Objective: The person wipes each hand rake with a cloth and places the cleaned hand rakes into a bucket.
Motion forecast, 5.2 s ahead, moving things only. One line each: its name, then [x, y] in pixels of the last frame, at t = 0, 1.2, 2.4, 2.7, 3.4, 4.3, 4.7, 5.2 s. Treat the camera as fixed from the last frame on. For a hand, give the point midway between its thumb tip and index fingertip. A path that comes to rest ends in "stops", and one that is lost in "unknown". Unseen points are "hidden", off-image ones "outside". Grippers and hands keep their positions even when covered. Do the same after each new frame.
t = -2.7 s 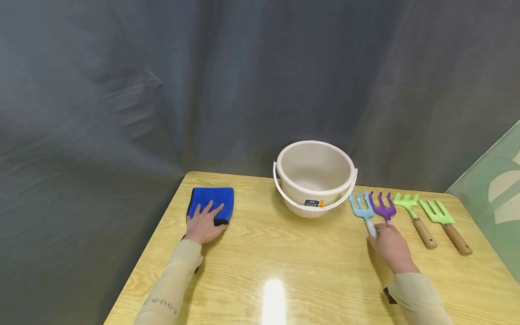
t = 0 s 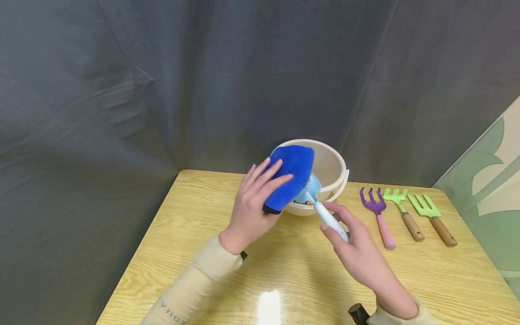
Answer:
blue cloth with black trim: [290, 174] [280, 181] [272, 182] [274, 184] [269, 174] [267, 172] [278, 181] [276, 181]
light blue hand rake: [315, 202] [314, 213] [304, 211] [304, 213] [302, 209] [293, 211] [311, 206] [304, 207]
left hand: [294, 188] [307, 202] [302, 195] [302, 198] [295, 186] [288, 175] [304, 196] [296, 188]
right hand: [327, 215] [319, 219] [315, 219] [315, 221] [313, 220] [308, 222] [317, 212] [313, 214]

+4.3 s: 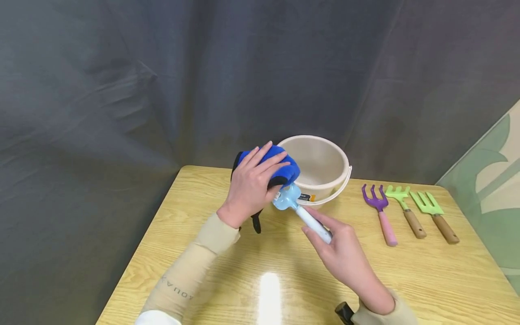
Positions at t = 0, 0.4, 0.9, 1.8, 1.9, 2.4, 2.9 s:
blue cloth with black trim: [270, 168] [280, 177] [279, 177] [282, 181] [282, 182] [269, 170] [226, 157]
light blue hand rake: [296, 207] [314, 202] [306, 203] [312, 210] [312, 211] [297, 203] [312, 200]
left hand: [291, 172] [307, 192] [299, 184] [308, 196] [309, 200] [288, 180] [224, 147]
right hand: [310, 219] [319, 208] [316, 210] [315, 209] [315, 210] [311, 214] [325, 213]

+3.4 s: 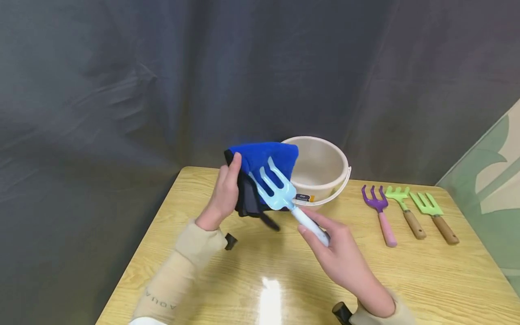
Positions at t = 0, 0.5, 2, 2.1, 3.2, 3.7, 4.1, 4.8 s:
blue cloth with black trim: [260, 173] [266, 177] [257, 163] [260, 164] [278, 183] [250, 165] [260, 170] [276, 180]
light blue hand rake: [291, 206] [292, 209] [287, 210] [287, 210] [292, 192] [282, 209] [286, 207] [292, 197]
left hand: [250, 165] [265, 163] [251, 154] [261, 162] [275, 184] [249, 160] [263, 173] [272, 175]
right hand: [306, 219] [304, 223] [297, 228] [298, 228] [301, 213] [294, 228] [296, 225] [302, 219]

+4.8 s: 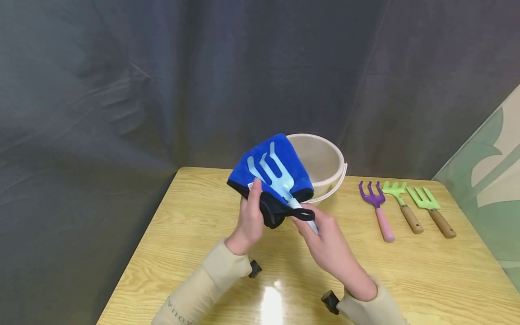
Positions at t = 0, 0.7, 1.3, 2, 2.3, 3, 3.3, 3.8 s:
blue cloth with black trim: [271, 178] [260, 171] [263, 168] [245, 158] [255, 168] [270, 188] [271, 189] hidden
light blue hand rake: [288, 194] [285, 209] [284, 196] [277, 200] [279, 203] [304, 177] [326, 158] hidden
left hand: [267, 172] [265, 167] [253, 159] [246, 164] [257, 161] [264, 184] [260, 183] unknown
right hand: [298, 217] [294, 227] [292, 217] [288, 220] [290, 222] [311, 195] [332, 178] unknown

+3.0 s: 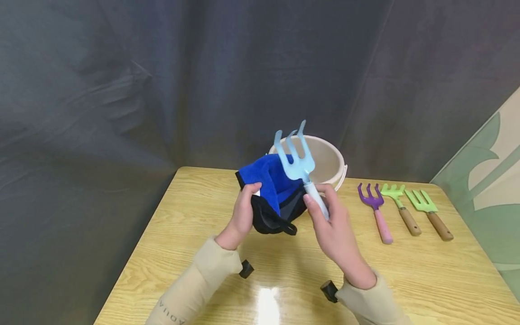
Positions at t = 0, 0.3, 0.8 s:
light blue hand rake: [306, 178] [327, 160] hidden
right hand: [312, 197] [333, 180] unknown

